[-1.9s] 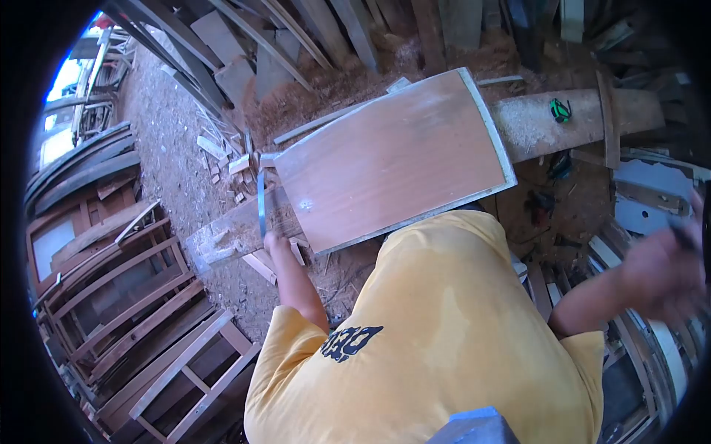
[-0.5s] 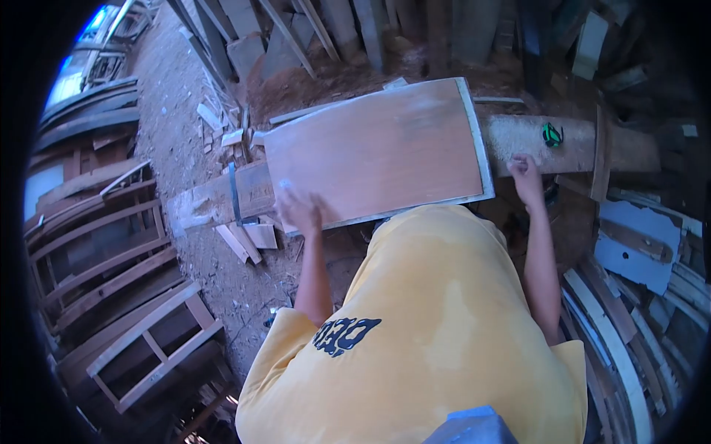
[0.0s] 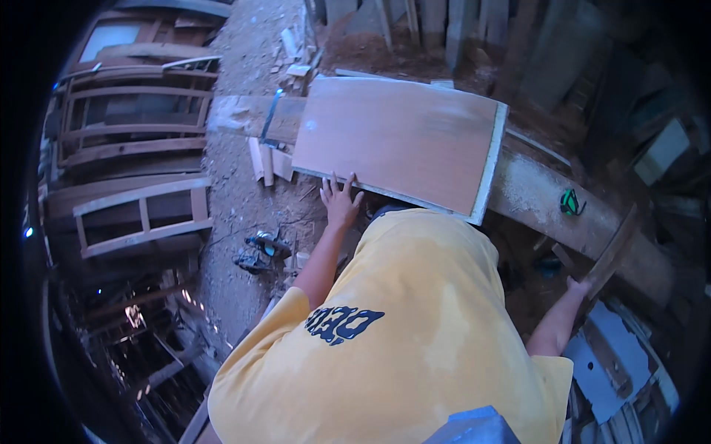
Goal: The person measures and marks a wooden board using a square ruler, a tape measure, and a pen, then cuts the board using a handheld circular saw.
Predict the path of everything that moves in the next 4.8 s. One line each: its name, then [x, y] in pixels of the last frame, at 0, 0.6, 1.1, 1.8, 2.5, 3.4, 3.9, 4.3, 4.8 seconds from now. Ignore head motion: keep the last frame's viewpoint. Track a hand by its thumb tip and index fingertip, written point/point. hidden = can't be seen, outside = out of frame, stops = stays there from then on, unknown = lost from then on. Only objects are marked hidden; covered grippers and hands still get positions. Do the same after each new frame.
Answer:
wooden saw guide: [611, 251] [599, 235] [434, 155] [435, 162] [435, 156] [441, 167] [461, 184] [472, 180] [389, 114]
left hand: [363, 194]/[351, 174] [358, 154]/[346, 134] [380, 203]/[399, 166] [394, 212]/[423, 183] [400, 211]/[425, 180] [401, 213]/[425, 180] [402, 215]/[423, 178] [390, 210]/[406, 170] [343, 170]/[334, 173]
right hand: [597, 278]/[587, 273] [561, 279]/[558, 267] [417, 217]/[421, 215] [442, 211]/[442, 210] [450, 214]/[444, 211] [450, 216]/[442, 211] [448, 215]/[440, 211] [458, 230]/[449, 230] [497, 275]/[503, 273]

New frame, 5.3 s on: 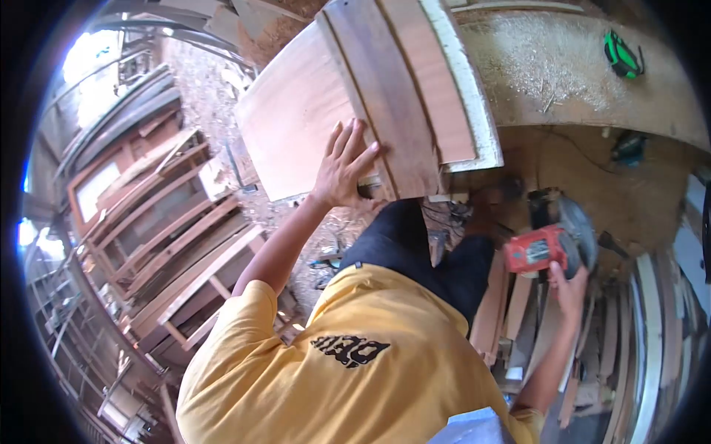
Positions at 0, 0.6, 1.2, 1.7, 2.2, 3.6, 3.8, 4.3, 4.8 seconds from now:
wooden saw guide: [383, 98] [387, 95] [389, 112] [384, 114] hidden [380, 72] [376, 69] [375, 65] [378, 77]
red circular saw: [552, 242] [473, 288] [450, 268] [429, 239] [429, 237] [420, 228] [418, 220] [416, 213] [421, 233]
left hand: [383, 201]/[377, 140] [376, 198]/[380, 142] [376, 199]/[374, 140] [376, 199]/[355, 128] unknown
right hand: [555, 263]/[562, 255] [432, 328]/[450, 323] [399, 313]/[418, 313] [373, 278]/[390, 280] [368, 271]/[382, 273] [376, 274]/[382, 252] [367, 276]/[380, 245] [366, 275]/[380, 239] [379, 284]/[386, 261]

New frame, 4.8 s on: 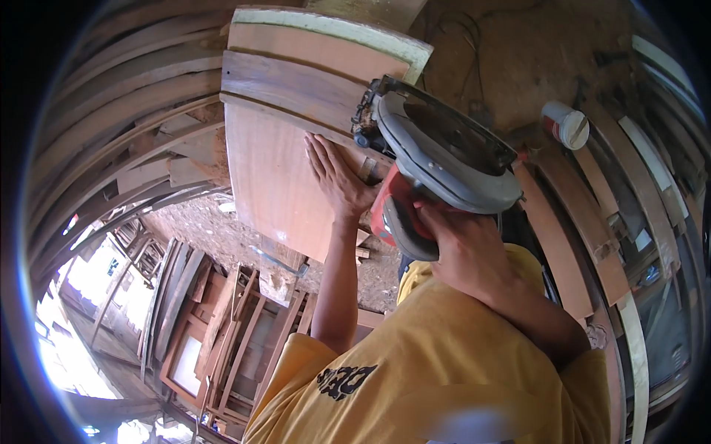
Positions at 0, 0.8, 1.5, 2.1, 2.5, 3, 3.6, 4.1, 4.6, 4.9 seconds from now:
wooden saw guide: [294, 92] [337, 112] [335, 112] [330, 106] [297, 92] [296, 89] [285, 88] [280, 85] [270, 82] [266, 81]
red circular saw: [435, 164] [454, 191] [440, 188] [427, 176] [418, 160] [413, 152] [396, 143] [379, 131] [360, 124] [349, 118]
left hand: [393, 168]/[318, 135] [394, 174]/[318, 136] [394, 173]/[318, 136] [393, 174]/[320, 136] [389, 165]/[319, 135] [359, 156]/[320, 135] [359, 155]/[323, 135] [354, 157]/[325, 136] [358, 157]/[327, 134] [364, 153]/[327, 131]
right hand: [437, 237]/[421, 209] [471, 248]/[466, 217] [459, 247]/[452, 220] [449, 240]/[434, 208] [435, 240]/[417, 203] [425, 235]/[405, 197] [412, 227]/[390, 193] [394, 220]/[369, 184] [368, 209]/[344, 172] [356, 204]/[331, 168]

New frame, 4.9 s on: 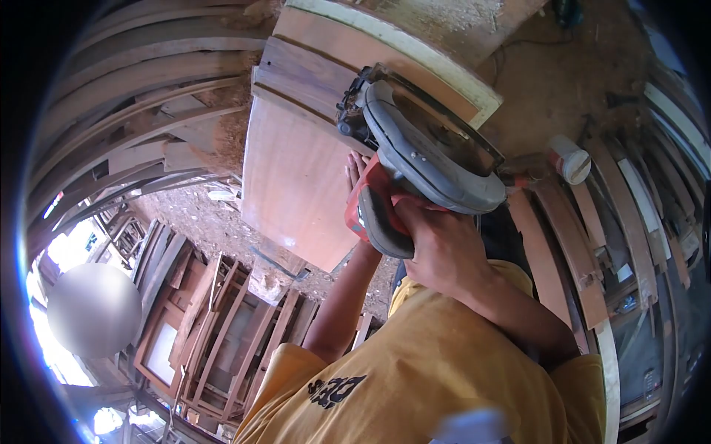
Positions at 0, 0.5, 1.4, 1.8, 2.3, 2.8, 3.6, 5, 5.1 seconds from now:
wooden saw guide: [309, 81] [298, 77] [285, 73] [277, 72] [275, 71] [440, 164] [432, 152] [402, 135] [408, 141]
red circular saw: [418, 155] [408, 148] [378, 123] [358, 111] [334, 99] [310, 88] [283, 78] [219, 115] [263, 131]
left hand: [403, 179]/[369, 150] [408, 187]/[390, 157] [391, 178]/[366, 150] [398, 189]/[371, 160] [408, 197]/[383, 167] [412, 200]/[388, 170] [416, 206]/[393, 174] [423, 212]/[376, 159] [424, 211]/[390, 161]
right hand: [411, 243]/[395, 206] [400, 238]/[384, 198] [367, 213]/[356, 187] [346, 196]/[333, 175] [329, 188]/[315, 161] [303, 168]/[287, 142] [270, 149]/[259, 128] [219, 132]/[223, 99] [293, 156]/[273, 75]

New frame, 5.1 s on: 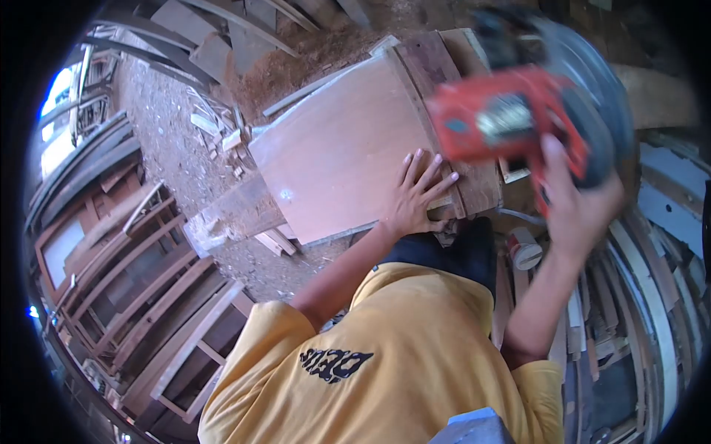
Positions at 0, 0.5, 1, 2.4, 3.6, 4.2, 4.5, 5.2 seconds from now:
plywood board: [372, 142] [372, 142] [372, 142] [372, 142] [372, 142] [378, 139] [386, 134] [423, 135]
wooden saw guide: [461, 166] [392, 144] [391, 153] [391, 153] [359, 166] [354, 160] stops
red circular saw: [533, 111] [624, 263] [632, 289] [629, 276] [532, 251] [538, 231] [540, 223] [617, 276]
narrow white-edged plywood strip: [469, 53] [469, 53] [469, 53] [164, 227] hidden hidden hidden hidden
left hand: [447, 222]/[452, 171] [400, 231]/[396, 189] [567, 168]/[573, 126] [168, 249]/[182, 234] [348, 181]/[316, 161] [278, 190]/[265, 199] [294, 183]/[279, 199] [436, 140]/[411, 106]
right hand: [555, 137]/[567, 109] [629, 279]/[634, 268] [634, 306]/[640, 296] [634, 291]/[642, 280] [532, 274]/[543, 263] [533, 259]/[544, 249] [540, 249]/[550, 242] [618, 288]/[626, 281]

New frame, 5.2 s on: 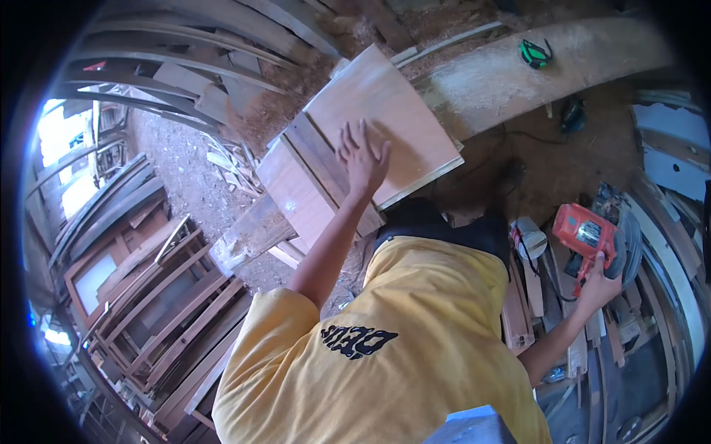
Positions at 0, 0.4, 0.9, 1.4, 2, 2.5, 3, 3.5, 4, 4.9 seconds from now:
plywood board: [358, 144] [342, 146] [358, 121] [374, 116] [355, 144] [350, 154] [349, 155] [349, 154] [346, 154] [219, 218]
wooden saw guide: [328, 172] [328, 172] [328, 172] [328, 172] [328, 172] [328, 172] [332, 173] [335, 179] [320, 178] [268, 255]
red circular saw: [598, 239] [608, 188] hidden hidden hidden hidden hidden hidden hidden hidden
left hand: [384, 145]/[357, 123] [393, 129]/[390, 130] [398, 127]/[348, 126] [399, 116]/[370, 115] [405, 111]/[367, 119] [325, 202]/[308, 191] [345, 228]/[331, 222] [362, 245]/[349, 244] [377, 226]/[336, 224] [295, 277]/[278, 276]
right hand: [600, 251]/[610, 243] [612, 190]/[616, 191] [574, 166]/[577, 163] [550, 164]/[550, 162] [518, 163]/[512, 157] [437, 124]/[440, 115] [435, 117]/[437, 114] [442, 113]/[441, 113] [438, 111]/[433, 106] [200, 311]/[177, 286]

